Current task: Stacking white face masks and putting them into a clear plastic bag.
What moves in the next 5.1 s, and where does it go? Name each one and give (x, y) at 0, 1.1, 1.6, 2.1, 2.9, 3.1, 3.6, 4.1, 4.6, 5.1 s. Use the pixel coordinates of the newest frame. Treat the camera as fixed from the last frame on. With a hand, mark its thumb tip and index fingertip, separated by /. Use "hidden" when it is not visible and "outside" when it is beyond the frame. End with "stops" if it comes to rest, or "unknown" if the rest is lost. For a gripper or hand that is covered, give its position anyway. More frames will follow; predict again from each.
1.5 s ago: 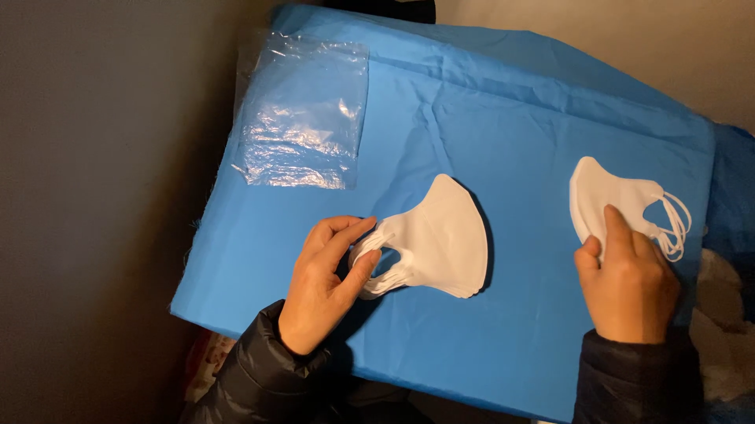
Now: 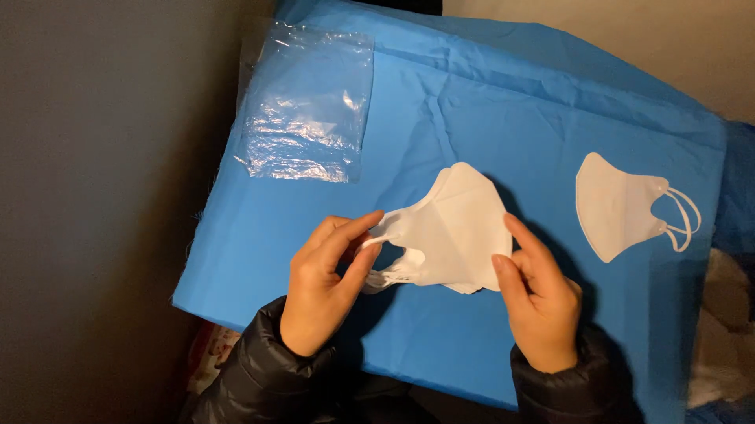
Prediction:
white folded face mask: (618, 206) (618, 206) (615, 197) (637, 191) (467, 228) (460, 226) (448, 232) (447, 232) hidden hidden
stack of white face masks: (446, 241) (446, 241) (446, 241) (446, 241) (446, 241) (446, 241) (446, 241) (446, 241) (442, 234) (441, 283)
left hand: (378, 252)/(382, 219) (380, 263)/(380, 220) (378, 261)/(376, 220) (376, 263)/(374, 220) (382, 258)/(385, 218) (368, 259)/(376, 227) (366, 262)/(377, 227) (403, 232)/(393, 187) (445, 229)/(422, 206) (436, 294)/(454, 256)
right hand: (497, 261)/(509, 222) (517, 255)/(526, 218) (595, 235)/(605, 206) (633, 235)/(623, 190) (500, 266)/(495, 240) (495, 256)/(497, 218) (484, 255)/(484, 225) (483, 250)/(495, 211) (469, 256)/(491, 205) (449, 305)/(464, 236)

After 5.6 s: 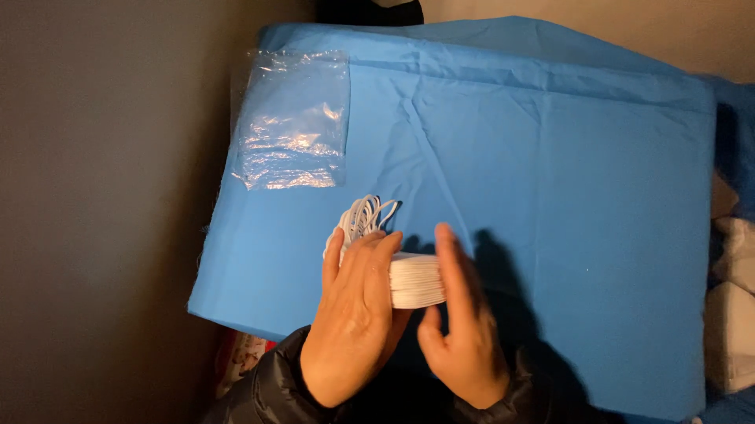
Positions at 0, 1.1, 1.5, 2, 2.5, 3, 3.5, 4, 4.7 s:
stack of white face masks: (408, 279) (399, 277) (397, 276) (395, 278) (407, 299) (417, 270) (417, 273) (398, 284) (405, 261)
clear plastic bag: (291, 120) (291, 120) (291, 120) (291, 120) (291, 120) (291, 120) (298, 125) (374, 185) (395, 189)
left hand: (408, 298)/(399, 236) (407, 300)/(392, 235) (400, 298)/(395, 244) (396, 297)/(396, 258) (376, 335)/(368, 249) (355, 320)/(346, 249) (266, 142)/(271, 103) (357, 210)/(353, 206) (381, 235)/(372, 218)
right hand: (433, 309)/(453, 241) (418, 314)/(421, 255) (416, 313)/(426, 252) (416, 312)/(432, 235) (450, 325)/(452, 281) (445, 287)/(444, 255) (445, 289)/(443, 256) (425, 298)/(431, 249) (431, 265)/(449, 225)

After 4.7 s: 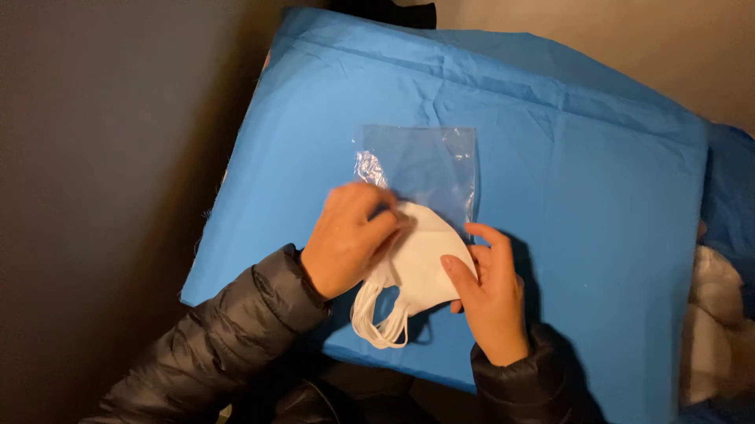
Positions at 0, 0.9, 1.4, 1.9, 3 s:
stack of white face masks: (422, 259) (418, 249) (412, 248) (415, 243) (397, 198)
clear plastic bag: (415, 186) (416, 177) (411, 182) (409, 186) (387, 200)
left hand: (404, 231)/(399, 213) (385, 241)/(390, 216) (384, 237)/(388, 221) (377, 263)/(394, 229) (374, 298)/(409, 268)
right hand: (447, 266)/(468, 228) (429, 311)/(433, 244) (443, 278)/(427, 232) (453, 272)/(433, 227) (436, 225)/(370, 186)

